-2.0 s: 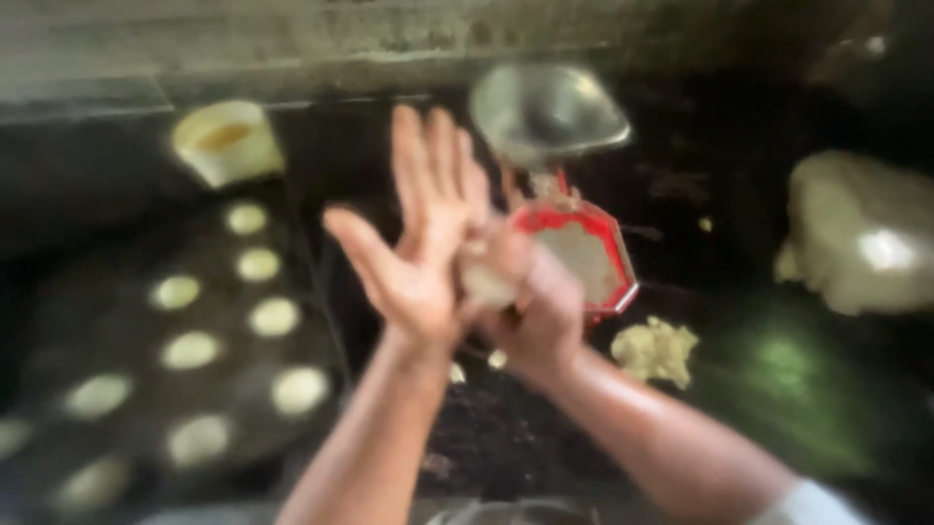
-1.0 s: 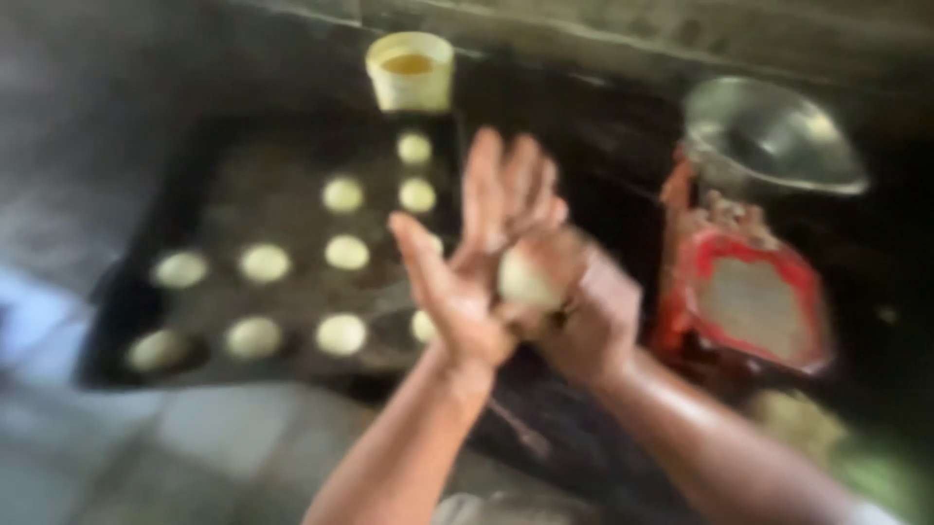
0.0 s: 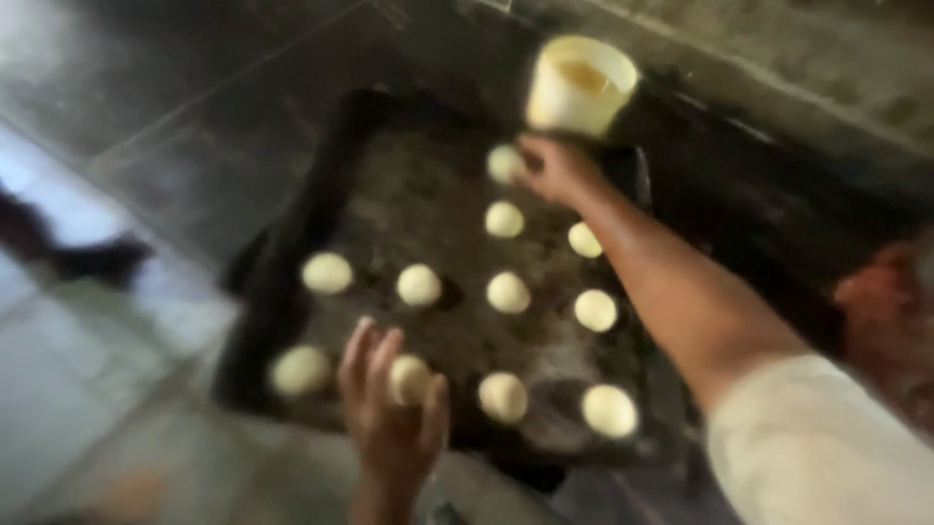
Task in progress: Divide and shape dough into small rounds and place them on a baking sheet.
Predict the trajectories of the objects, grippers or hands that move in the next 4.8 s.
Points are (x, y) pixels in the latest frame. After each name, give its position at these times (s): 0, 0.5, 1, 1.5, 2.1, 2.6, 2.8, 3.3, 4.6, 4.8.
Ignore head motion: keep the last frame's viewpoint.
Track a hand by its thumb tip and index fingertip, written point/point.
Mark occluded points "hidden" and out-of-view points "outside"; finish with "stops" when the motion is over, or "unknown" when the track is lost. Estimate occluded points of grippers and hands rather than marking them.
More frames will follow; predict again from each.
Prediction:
small pale dough ball: (506, 163) (514, 179) (528, 170) stops
left hand: (434, 377)/(392, 336) (440, 387)/(403, 341) (438, 391)/(409, 344) (449, 375)/(436, 335) outside outside outside outside outside outside
right hand: (522, 152)/(537, 116) (520, 189)/(500, 167) (523, 121)/(536, 116) (748, 79)/(738, 80) outside outside outside outside outside outside

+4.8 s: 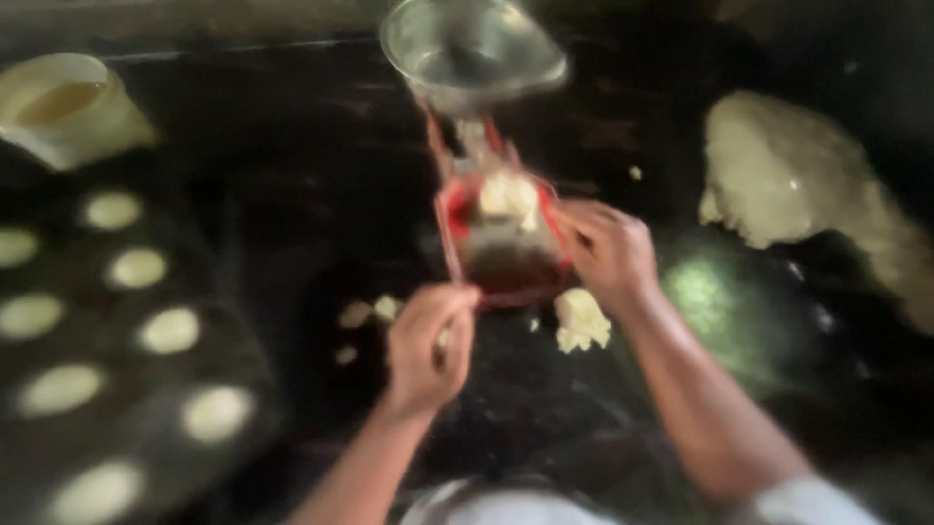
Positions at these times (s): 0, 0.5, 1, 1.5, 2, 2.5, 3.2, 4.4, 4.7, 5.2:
small pale dough ball: (509, 197) (511, 207) (512, 216) (500, 206) (500, 206) (491, 185) (426, 314) (401, 385) (404, 392) (447, 239)
left hand: (463, 308)/(470, 293) (501, 161)/(523, 180) (471, 167)/(508, 173) (353, 279)/(403, 269) (384, 327)/(412, 322) (396, 351)/(410, 344) (307, 348)/(320, 215) (202, 309)/(273, 126) (184, 337)/(264, 131) (222, 340)/(306, 145)
right hand: (565, 231)/(554, 211) (512, 237)/(512, 233) (554, 261)/(547, 267) (694, 328)/(668, 292) (602, 273)/(599, 262) (475, 227)/(465, 201) (454, 319)/(477, 259) (382, 374)/(367, 316) (354, 343)/(367, 297) (395, 260)/(410, 227)

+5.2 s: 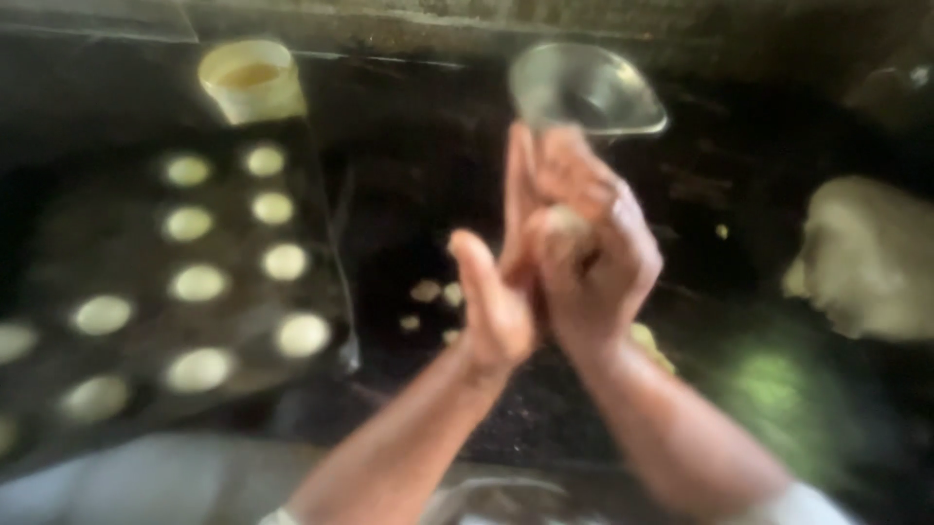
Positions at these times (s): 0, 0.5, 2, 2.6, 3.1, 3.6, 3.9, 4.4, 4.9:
small pale dough ball: (566, 226) (492, 243) (73, 267) (139, 260) (126, 269) (129, 247) (130, 247) (133, 248) (114, 252)
left hand: (416, 245)/(487, 127) (340, 207)/(423, 108) outside (156, 279)/(155, 266) (119, 269)/(125, 252) (115, 215)/(105, 228) (163, 216)/(125, 198) (162, 267)/(149, 235) (77, 213)/(74, 222)
right hand: (529, 229)/(549, 205) (453, 252)/(477, 207) (166, 285)/(123, 265) (518, 350)/(512, 337) (564, 374)/(561, 357) (570, 374)/(563, 358) (568, 371)/(564, 359) (566, 374)/(564, 362) (560, 367)/(563, 359)

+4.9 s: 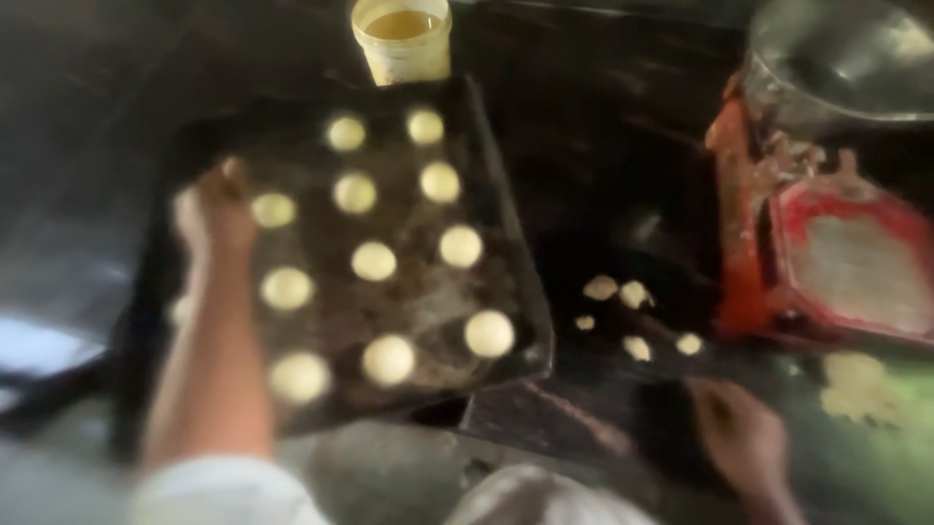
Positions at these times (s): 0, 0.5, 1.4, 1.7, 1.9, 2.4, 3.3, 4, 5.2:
small pale dough ball: hidden hidden hidden outside outside (856, 263) (825, 277) (825, 277) outside
tiny dough scrap: (689, 344) (689, 344) (689, 344) (689, 344) (689, 344) (689, 344) (654, 349) (698, 286) hidden
left hand: (246, 167)/(240, 174) (282, 160)/(280, 137) (840, 393)/(844, 379) (819, 400)/(831, 398) (823, 449)/(830, 427) (646, 401)/(650, 394) (612, 393)/(608, 374) (585, 408)/(564, 355) (608, 399)/(600, 367)
right hand: (696, 392)/(700, 384) (707, 405)/(704, 391) (784, 410)/(795, 387) outside outside (899, 295)/(916, 295) (655, 357)/(652, 345) (712, 299)/(708, 285) outside

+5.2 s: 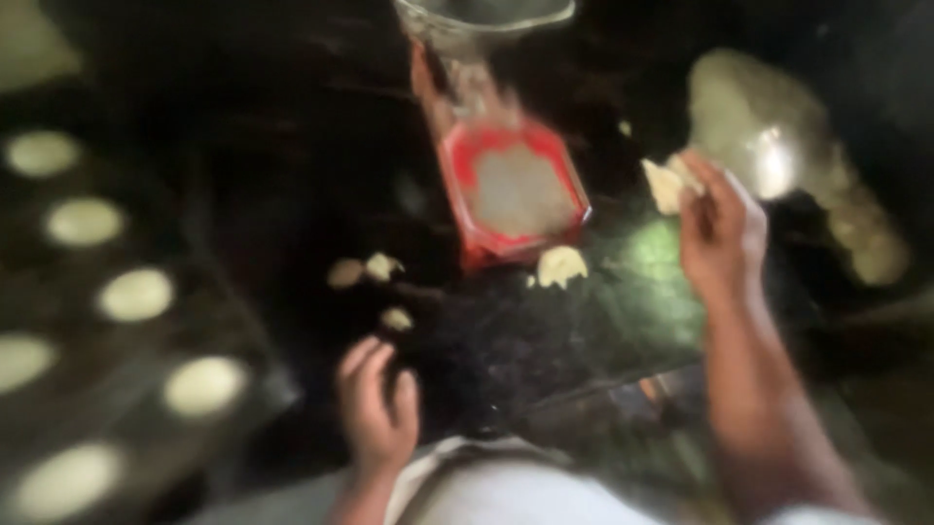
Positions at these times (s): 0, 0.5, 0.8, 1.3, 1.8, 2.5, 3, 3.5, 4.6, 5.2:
small pale dough ball: (670, 184) (660, 289) (660, 289) (650, 293) (699, 466) (826, 375) (639, 319) (639, 230) (303, 215) (18, 316)
left hand: (404, 375)/(385, 348) (408, 376)/(394, 354) (403, 375)/(392, 353) (430, 368)/(420, 346) (623, 338)/(586, 170) (581, 245)/(558, 25) (467, 216)/(473, 25) (340, 200)/outside outside/(37, 84) outside
right hand: (674, 202)/(680, 172) (719, 238)/(717, 229) (653, 221)/(687, 191) (650, 302)/(658, 271) (629, 291)/(601, 235) (656, 229)/(626, 133) (601, 264)/(614, 209) (606, 210)/(574, 127) (231, 344)/(238, 207) outside

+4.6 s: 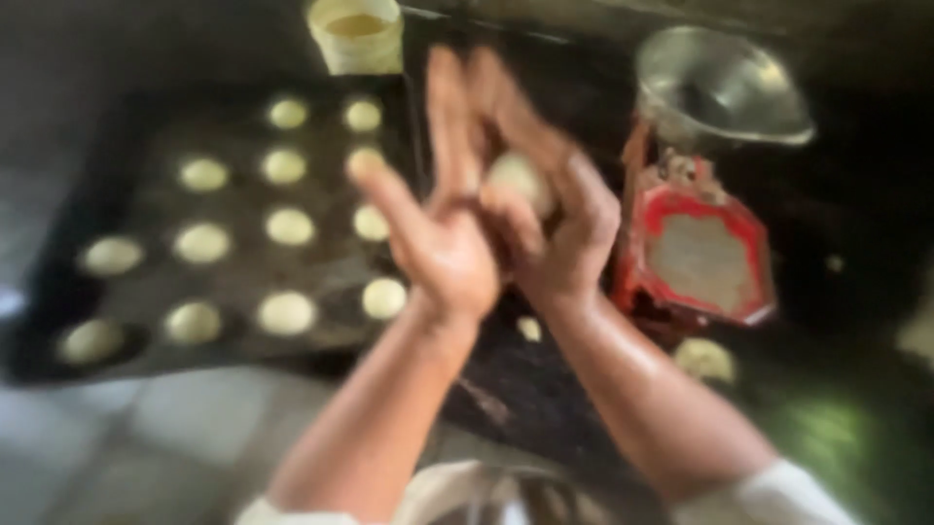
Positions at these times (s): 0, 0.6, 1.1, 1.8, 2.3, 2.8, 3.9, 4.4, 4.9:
small pale dough ball: (203, 175) (203, 175) (203, 175) (203, 175) (203, 175) (203, 175) (203, 175) (203, 175) (239, 175)
small pale dough ball: (518, 184) (340, 182) (171, 285) (140, 199) (153, 204) (194, 205) (192, 203) (171, 198) (171, 198)
left hand: (331, 181)/(433, 64) (56, 222)/(159, 83) outside/(4, 138) outside (176, 222)/(149, 189) (188, 204)/(192, 203) (202, 215)/(201, 185) (166, 148)/(148, 143) (241, 162)/(225, 151)
right hand: (462, 230)/(500, 158) (249, 247)/(273, 168) (78, 334)/(41, 236) (163, 212)/(150, 171) (408, 259)/(397, 234) (678, 350)/(677, 338) (636, 340)/(637, 335) stops

